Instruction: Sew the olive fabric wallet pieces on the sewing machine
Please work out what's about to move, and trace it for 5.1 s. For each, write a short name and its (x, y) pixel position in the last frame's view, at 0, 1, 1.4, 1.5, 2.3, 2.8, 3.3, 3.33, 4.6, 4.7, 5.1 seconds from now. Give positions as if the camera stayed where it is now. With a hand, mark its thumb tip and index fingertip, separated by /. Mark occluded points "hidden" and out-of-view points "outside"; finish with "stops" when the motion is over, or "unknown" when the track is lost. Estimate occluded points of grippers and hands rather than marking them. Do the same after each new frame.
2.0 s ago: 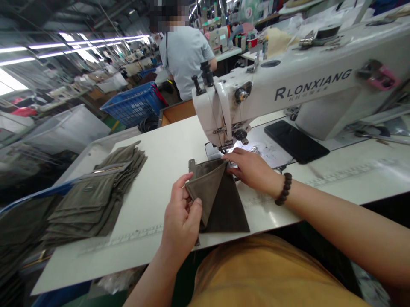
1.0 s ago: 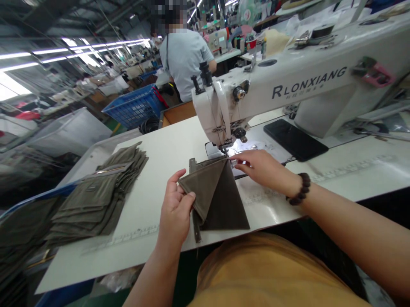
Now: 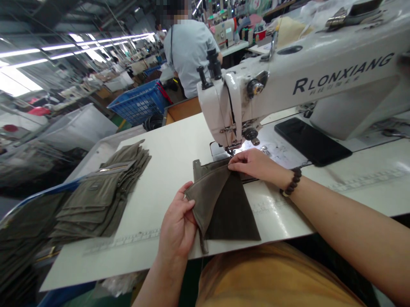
olive fabric wallet piece with zipper: (224, 203) (225, 204) (225, 203) (225, 203) (224, 196) (224, 198) (224, 199) (224, 199) (226, 196) (225, 193) (224, 191)
left hand: (197, 200)/(191, 182) (198, 202)/(193, 185) (197, 202)/(192, 185) (198, 202)/(191, 185) (235, 231)/(247, 231) (245, 236)/(254, 232) (251, 241)/(255, 240) (251, 241)/(254, 240) (251, 245)/(255, 229) (247, 248)/(255, 227) (243, 238)/(254, 226)
right hand: (232, 167)/(229, 169) (233, 157)/(232, 161) (258, 218)/(257, 212) (262, 224)/(262, 221) (260, 228)/(266, 236) (259, 239)/(264, 221) (264, 243)/(258, 231) (264, 243)/(258, 232) (275, 240)/(264, 243) (277, 241)/(267, 248) (269, 228)/(262, 241)

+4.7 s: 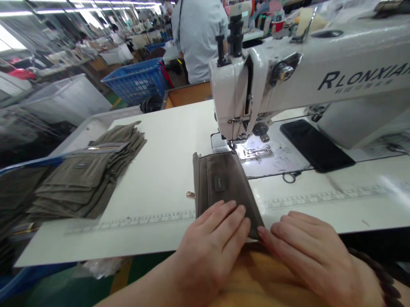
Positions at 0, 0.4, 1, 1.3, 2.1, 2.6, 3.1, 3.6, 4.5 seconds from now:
olive fabric wallet piece with zipper: (224, 188) (222, 186) (217, 168) (214, 159) (210, 141) (206, 138) (205, 138) (205, 138) (202, 173)
left hand: (243, 248)/(252, 227) (239, 236)/(249, 225) (231, 202)/(239, 197) (228, 190)/(235, 184) (223, 166)/(229, 161) (222, 160)/(229, 156) (222, 160)/(229, 155) (223, 160)/(228, 154) (236, 195)/(232, 179)
right hand: (275, 244)/(263, 249) (266, 229)/(256, 241) (257, 205)/(244, 204) (249, 194)/(241, 192) (238, 175)/(236, 165) (237, 173)/(235, 165) (238, 173)/(235, 166) (238, 175)/(236, 167) (244, 175)/(240, 168)

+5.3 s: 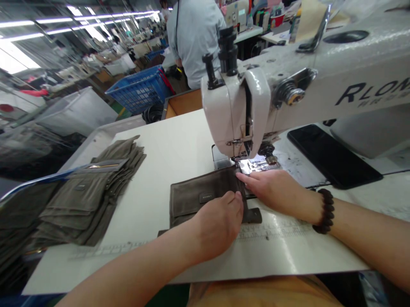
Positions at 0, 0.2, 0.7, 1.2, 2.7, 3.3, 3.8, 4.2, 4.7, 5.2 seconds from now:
olive fabric wallet piece with zipper: (206, 200) (208, 199) (211, 198) (210, 195) (208, 198) (208, 197) (207, 181) (206, 173) (204, 166) (204, 171)
left hand: (235, 218)/(242, 203) (243, 222)/(243, 204) (241, 192)/(243, 178) (247, 209)/(245, 190) (240, 220)/(246, 205) (242, 216)/(248, 204) (236, 190)/(241, 184) (235, 182)/(238, 177) (225, 173)/(235, 170) (230, 185)/(234, 181)
right hand: (253, 184)/(238, 175) (256, 184)/(240, 176) (254, 188)/(243, 182) (260, 194)/(245, 188) (266, 220)/(259, 222) (262, 214)/(259, 218) (252, 188)/(251, 192) (254, 178)/(247, 182) (252, 177)/(249, 169) (254, 184)/(250, 178)

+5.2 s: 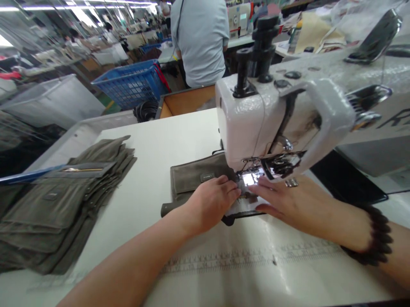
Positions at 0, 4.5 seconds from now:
olive fabric wallet piece with zipper: (205, 182) (176, 140)
olive fabric wallet piece with zipper: (52, 197) outside
left hand: (233, 198)/(238, 194) outside

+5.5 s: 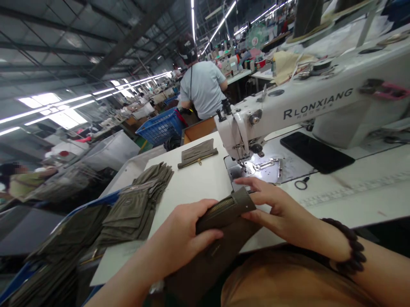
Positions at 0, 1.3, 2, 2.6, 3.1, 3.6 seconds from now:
olive fabric wallet piece with zipper: (215, 241) (230, 239) (221, 235) (217, 223) (224, 213) (226, 209)
left hand: (217, 230)/(222, 211) (229, 198)/(229, 206) (226, 196)/(222, 207) (229, 188)/(224, 197) (237, 180)/(228, 186) (239, 181)/(232, 185)
right hand: (243, 212)/(242, 218) (243, 209)/(254, 219) (240, 211)/(250, 216) (251, 211)/(236, 210) (252, 197)/(244, 198) (258, 204)/(258, 206)

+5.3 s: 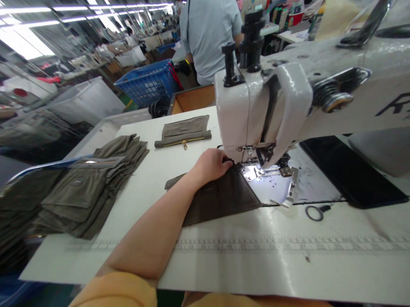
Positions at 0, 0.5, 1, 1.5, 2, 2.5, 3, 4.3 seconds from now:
olive fabric wallet piece with zipper: hidden hidden (213, 192) (212, 193) (215, 195) (214, 194) (214, 192) (214, 183)

